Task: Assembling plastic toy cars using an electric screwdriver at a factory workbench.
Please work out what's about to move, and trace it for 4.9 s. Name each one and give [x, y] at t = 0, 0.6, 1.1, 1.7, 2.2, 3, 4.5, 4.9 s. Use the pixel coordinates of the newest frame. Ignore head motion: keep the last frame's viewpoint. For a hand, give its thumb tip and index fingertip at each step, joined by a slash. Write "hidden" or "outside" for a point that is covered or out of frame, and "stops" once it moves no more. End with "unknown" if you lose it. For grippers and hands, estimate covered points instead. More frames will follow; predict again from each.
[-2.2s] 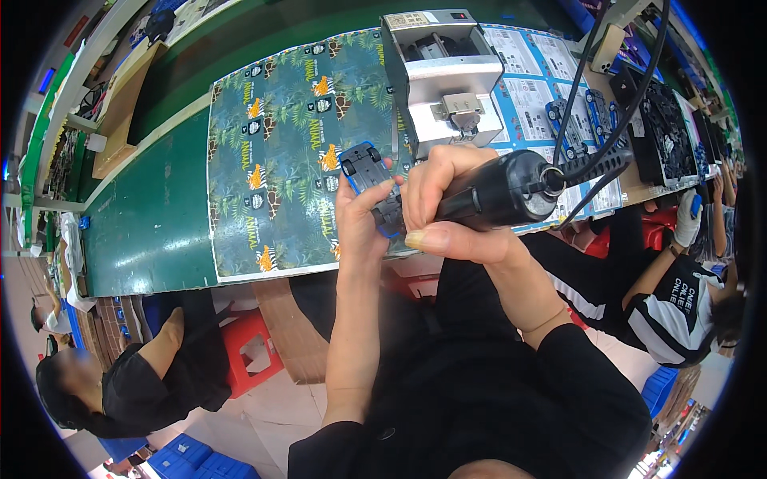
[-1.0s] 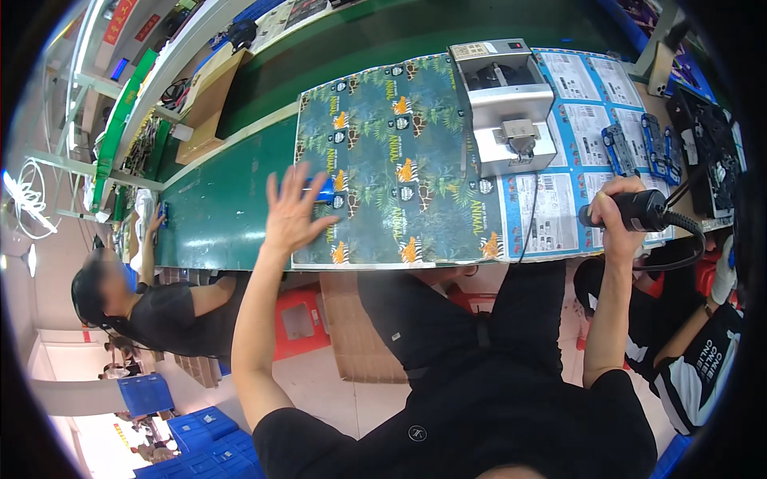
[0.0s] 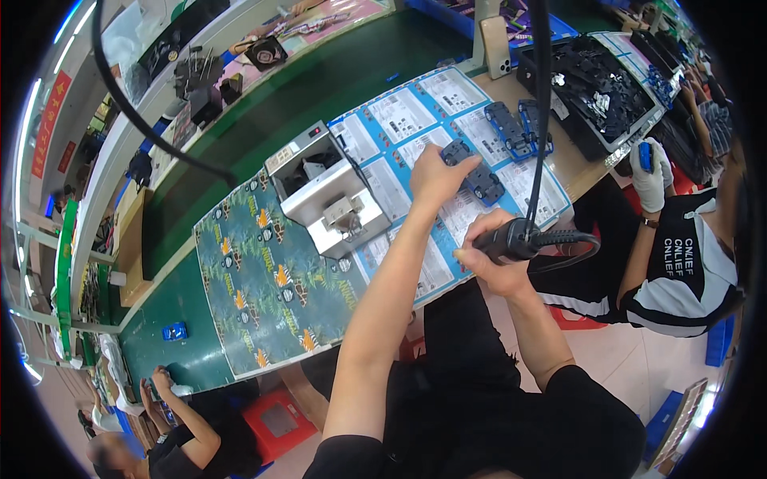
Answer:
black electric screwdriver: [503, 242] [483, 232] [449, 242] [421, 267] [420, 221] [329, 183] [382, 243] [355, 178]
blue toy car: [472, 171] [355, 300] [355, 307] [370, 304] [367, 301] [369, 303] [349, 301] [339, 303]
left hand: [475, 167]/[443, 164] [320, 279]/[353, 268] [350, 281]/[359, 274] [373, 283]/[373, 275] [362, 273]/[370, 271] [366, 273]/[370, 269] [332, 275]/[337, 264] [340, 289]/[332, 269]
right hand: [457, 255]/[472, 238] [447, 229]/[456, 221] [407, 246]/[419, 238] [394, 268]/[391, 252] [378, 213]/[380, 209] [281, 209]/[305, 213] [319, 263]/[330, 253] [293, 197]/[310, 197]

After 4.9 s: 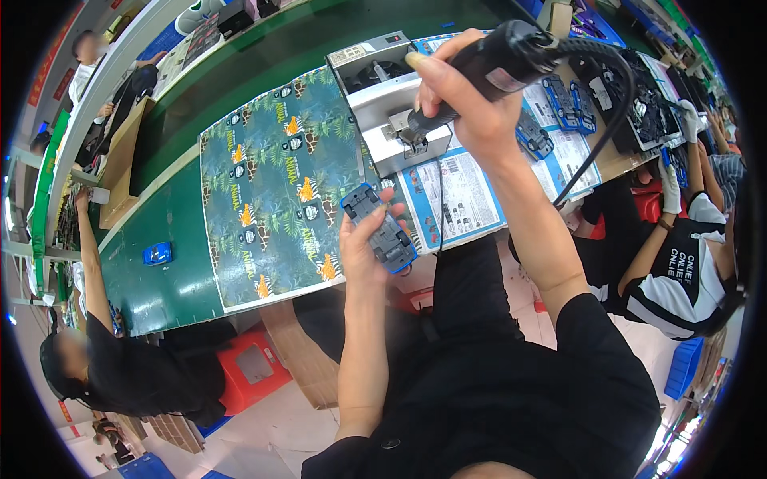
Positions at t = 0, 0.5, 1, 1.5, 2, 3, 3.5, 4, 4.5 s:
black electric screwdriver: [485, 74] [476, 109] [482, 186] [470, 215] [481, 215] [521, 125] stops
blue toy car: [378, 228] [380, 223] [380, 223] [381, 222] [380, 224] [379, 233] [417, 268] [422, 277] [429, 287]
left hand: [380, 212]/[370, 192] [381, 207]/[371, 192] [382, 204]/[373, 194] [389, 207]/[381, 192] [380, 200]/[376, 190] [393, 250]/[385, 207] [429, 279]/[412, 253] [421, 294]/[407, 253] [436, 305]/[413, 261]
right hand: [417, 69]/[428, 79] [425, 103]/[432, 120] [418, 223]/[429, 207] [411, 279]/[422, 244] [424, 268]/[434, 237] [521, 173]/[552, 147] [427, 282]/[426, 245] [438, 295]/[438, 249] [434, 300]/[423, 260]

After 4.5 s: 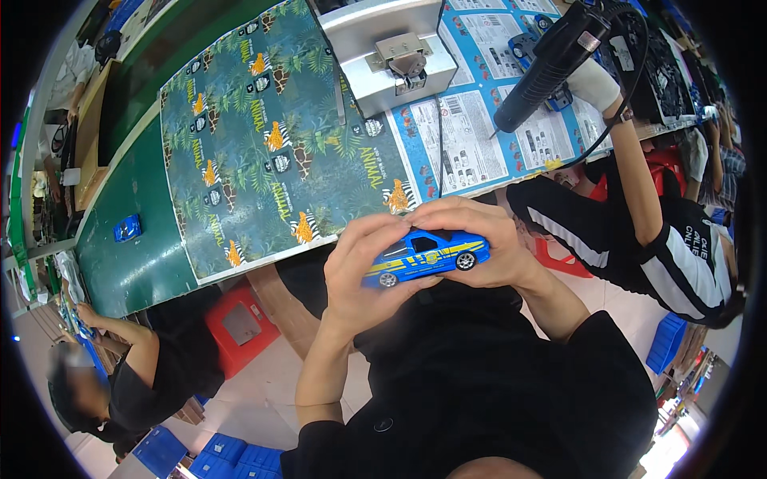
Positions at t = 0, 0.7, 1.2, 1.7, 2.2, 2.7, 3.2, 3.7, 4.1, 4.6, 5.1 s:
black electric screwdriver: [546, 69] [546, 69] [546, 69] [546, 69] [546, 69] [546, 69] [546, 69] [546, 69] [546, 69] [567, 90] [490, 173]
blue toy car: [425, 256] [415, 245] [406, 232] [413, 240] [415, 233] [412, 234] [401, 246] [400, 251] [363, 251] [382, 228] [386, 228]
left hand: [433, 277]/[407, 226] [425, 264]/[396, 219] [413, 246]/[395, 222] [376, 223]/[390, 211] [411, 253]/[405, 225] [407, 250]/[399, 222] [414, 272]/[408, 233] [405, 256]/[404, 224] [378, 240]/[380, 213] [383, 195]/[384, 184] [384, 194]/[381, 179]
right hand: [431, 271]/[419, 224] [426, 263]/[413, 215] [418, 259]/[417, 224] [430, 193]/[415, 221] [431, 176]/[414, 235] [427, 187]/[410, 225] [420, 250]/[405, 216] [415, 236]/[407, 208] [534, 138]/[551, 123] [558, 73]/[559, 59] [363, 202]/[410, 155]

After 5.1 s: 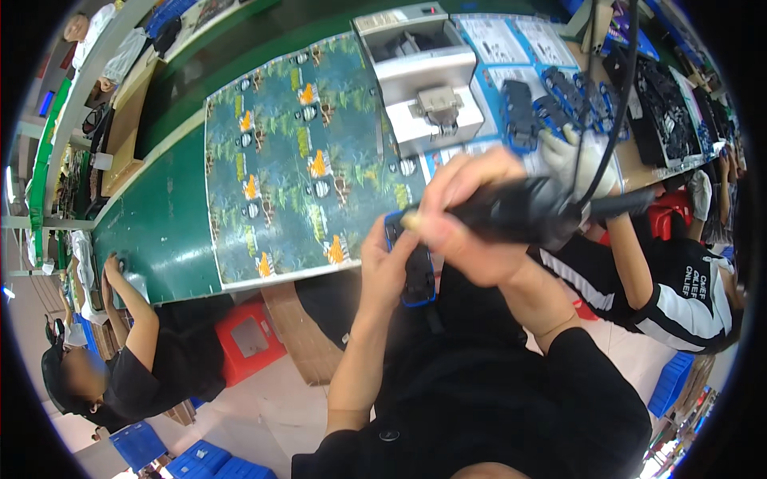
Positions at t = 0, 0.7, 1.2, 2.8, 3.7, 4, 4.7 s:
black electric screwdriver: [503, 213] [453, 238] [471, 232] [525, 306] [564, 192] [560, 181] [611, 213]
blue toy car: [411, 259] [409, 276] [413, 275] [409, 254] [205, 200] [130, 211] hidden
left hand: [413, 228]/[410, 215] [424, 239]/[421, 226] [421, 228]/[417, 220] [413, 200]/[422, 188] [239, 226]/[204, 187] [257, 231]/[228, 213] [486, 134]/[471, 95]
right hand: [408, 227]/[447, 195] [387, 287]/[408, 256] [401, 285]/[423, 250] [510, 393]/[495, 339] [533, 201]/[541, 188] [528, 195]/[536, 169] [580, 224]/[587, 209]

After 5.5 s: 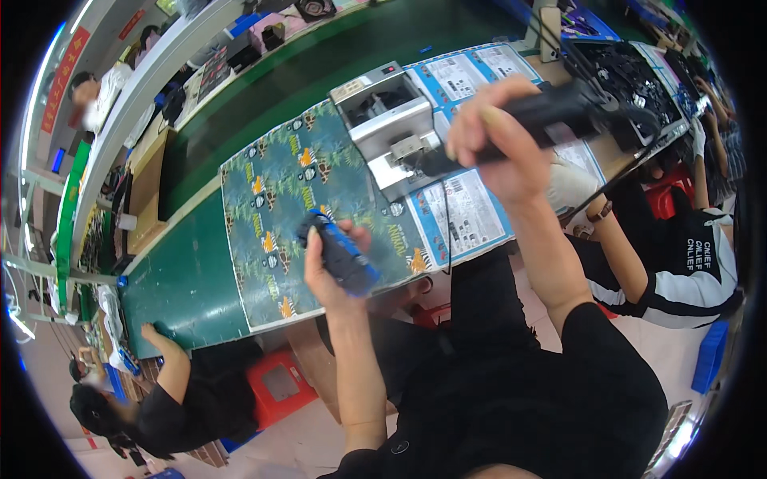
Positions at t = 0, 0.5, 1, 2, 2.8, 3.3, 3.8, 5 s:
black electric screwdriver: [521, 126] [416, 103] [441, 169] [441, 203] [442, 120] [451, 200] [427, 217] [508, 202]
blue toy car: [340, 253] [369, 255] [380, 261] [383, 262] [360, 250] [359, 248] [355, 250] [342, 246]
left hand: [309, 237]/[329, 223] [366, 235]/[368, 229] [390, 236]/[386, 226] [397, 239]/[392, 228] [374, 243]/[361, 216] [380, 236]/[364, 216] [377, 241]/[366, 218] [296, 231]/[348, 207]
right hand: [488, 118]/[485, 112] [362, 124]/[382, 125] [405, 173]/[409, 167] [399, 218]/[411, 206] [386, 124]/[401, 124] [430, 209]/[425, 202] [380, 257]/[394, 241] [470, 210]/[476, 196]

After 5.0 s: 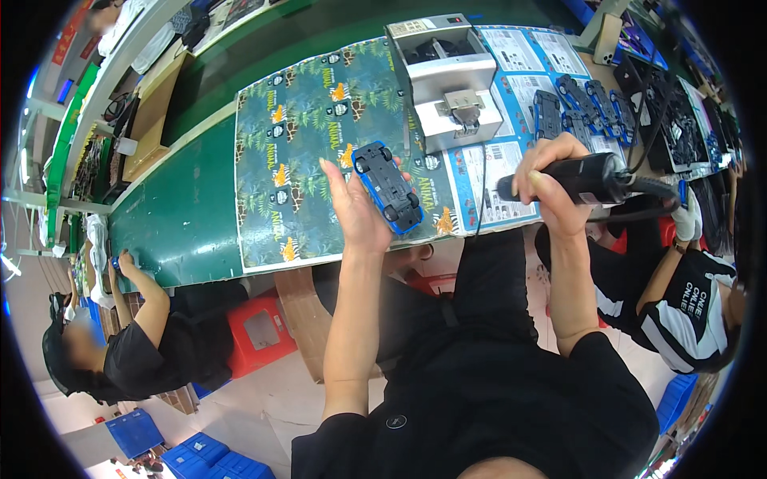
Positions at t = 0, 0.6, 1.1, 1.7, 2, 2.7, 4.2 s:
black electric screwdriver: [569, 182] [569, 181] [552, 191] [578, 186] [598, 152] [489, 63] [485, 170]
blue toy car: [386, 188] [303, 169] [128, 217] stops
blue toy car: [546, 117] [546, 117] [546, 117] [548, 120] [358, 150] [403, 210] [408, 212]
left hand: [320, 167]/[382, 150] [319, 196]/[305, 151] [532, 111]/[539, 83] [554, 130]/[546, 95] [341, 126]/[360, 120] [402, 187]/[402, 178] [414, 187]/[407, 175]
right hand: [531, 179]/[537, 168] [521, 177]/[536, 169] [506, 187]/[526, 173] [533, 179]/[550, 169] [561, 138]/[570, 138] [437, 68]/[459, 81] [410, 182]/[430, 162]

